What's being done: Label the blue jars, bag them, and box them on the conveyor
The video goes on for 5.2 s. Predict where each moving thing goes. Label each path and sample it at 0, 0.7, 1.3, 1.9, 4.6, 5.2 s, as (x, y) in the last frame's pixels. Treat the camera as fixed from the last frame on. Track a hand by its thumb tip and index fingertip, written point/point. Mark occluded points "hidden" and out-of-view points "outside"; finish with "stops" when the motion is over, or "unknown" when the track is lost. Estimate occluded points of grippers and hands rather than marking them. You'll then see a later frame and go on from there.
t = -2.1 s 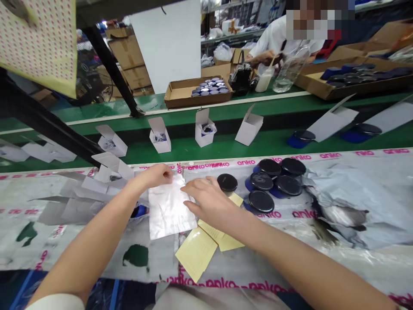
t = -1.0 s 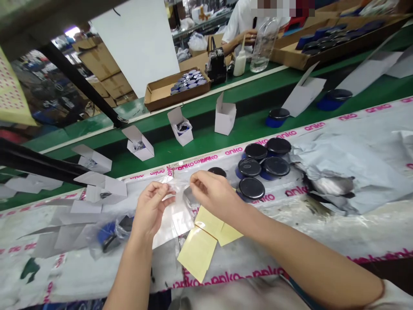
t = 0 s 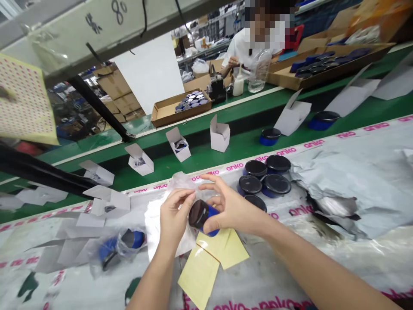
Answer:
blue jar with black lid: (203, 217) (209, 208) (193, 219) (197, 213) (203, 184) (192, 142)
clear plastic bag: (184, 194) (203, 206) (190, 220) (192, 214) (199, 186) (190, 140)
left hand: (194, 195)/(195, 193) (200, 211)/(205, 212) (182, 214)/(189, 211) (183, 219)/(189, 214) (187, 158)/(170, 145) (200, 152)/(190, 140)
right hand: (201, 231)/(198, 178) (199, 223)/(198, 198) (201, 216)/(195, 213) (195, 221)/(188, 202) (202, 195)/(201, 180) (193, 145)/(190, 138)

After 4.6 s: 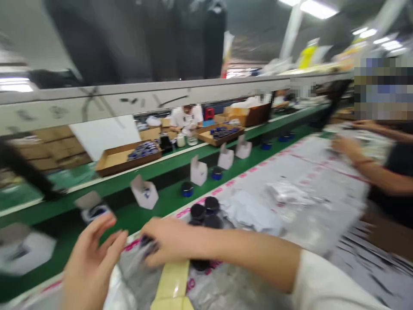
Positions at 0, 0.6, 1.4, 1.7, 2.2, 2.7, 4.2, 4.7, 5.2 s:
blue jar with black lid: (148, 247) (139, 194) hidden hidden (126, 206) stops
clear plastic bag: (143, 251) (137, 193) hidden hidden (126, 205) stops
yellow label sheet: (173, 282) (173, 282) (173, 282) (173, 282) (173, 282) (173, 282) (181, 287) (167, 293) outside
left hand: (124, 222)/(107, 208) (148, 205)/(138, 194) (104, 274)/(104, 263) outside/(89, 307) (101, 303)/(104, 280) (97, 294)/(101, 290) outside/(155, 276) outside/(132, 283) outside/(143, 301)
right hand: (142, 266)/(143, 244) (139, 200)/(136, 192) (141, 218)/(134, 206) (131, 240)/(126, 218) outside/(155, 303) outside/(160, 306) (175, 308)/outside (147, 308)/(152, 289) (141, 305)/(143, 281)

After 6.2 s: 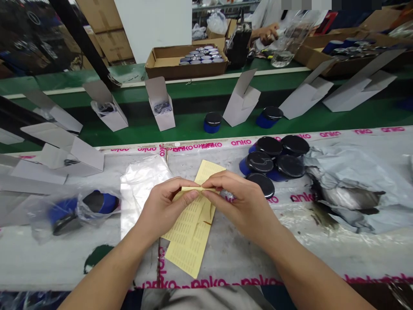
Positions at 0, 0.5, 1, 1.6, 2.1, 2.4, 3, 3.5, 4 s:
yellow label sheet: (185, 214) (184, 218) (185, 222) (190, 221) (187, 221) (186, 222) (184, 222) (184, 222) (191, 220)
left hand: (199, 191)/(203, 190) (199, 185)/(197, 193) (202, 189)/(201, 193) (206, 199)/(197, 188) (206, 200)/(196, 187) (206, 200)/(197, 185) (204, 193)/(195, 177) (202, 197)/(193, 179) (203, 185)/(196, 163)
right hand: (204, 190)/(201, 191) (207, 188)/(203, 195) (208, 188)/(210, 194) (203, 189)/(208, 194) (201, 190)/(208, 197) (200, 188)/(205, 194) (200, 190)/(201, 193) (201, 188)/(202, 191) (217, 170)/(215, 171)

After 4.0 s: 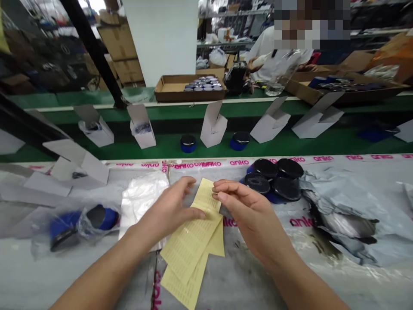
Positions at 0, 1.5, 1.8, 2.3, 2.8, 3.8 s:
yellow label sheet: (190, 239) (197, 247) stops
blue jar with black lid: (188, 144) (189, 186) (192, 192) (194, 193) stops
left hand: (203, 202)/(196, 180) (203, 194)/(182, 171) (205, 196)/(190, 177) (210, 199)/(189, 178) stops
right hand: (217, 189)/(215, 190) (207, 195)/(210, 199) (199, 200)/(202, 204) (201, 201)/(202, 207) (201, 202)/(202, 206) (205, 199)/(215, 196)

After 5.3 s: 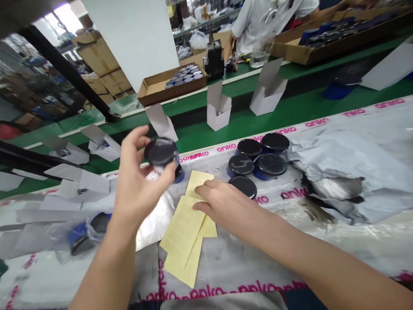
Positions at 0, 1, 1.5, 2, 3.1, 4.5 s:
blue jar with black lid: (161, 153) (181, 229) (181, 229) (185, 230) (179, 238) (182, 237)
left hand: (175, 166)/(156, 130) (185, 240)/(181, 213) (193, 248)/(182, 204) (201, 251)/(181, 216) (192, 239)/(172, 221) (191, 239)/(173, 220)
right hand: (196, 203)/(198, 203) (197, 200)/(198, 206) (182, 204)/(190, 208) (179, 230)/(182, 240) (177, 239)/(178, 244) (181, 240)/(179, 240)

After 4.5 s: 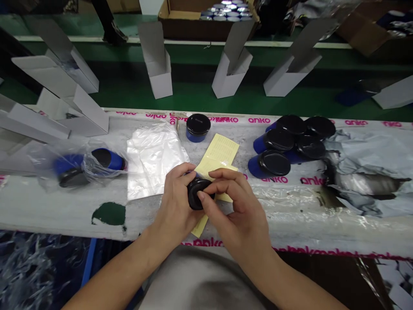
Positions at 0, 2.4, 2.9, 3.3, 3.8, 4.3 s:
blue jar in clear bag: (108, 160) (127, 61) (119, 59) (98, 35) stops
blue jar in clear bag: (70, 170) hidden hidden (45, 178) (57, 172) (146, 111)
left hand: (208, 197)/(200, 174) (126, 48)/(127, 56) (124, 55)/(122, 49) (41, 161)/(12, 187) (84, 172)/(41, 164) (153, 128)/(131, 82)
right hand: (204, 194)/(203, 195) (137, 74)/(122, 57) (136, 91)/(131, 82) (104, 105)/(104, 98) (19, 193)/(55, 177) (123, 80)/(133, 108)

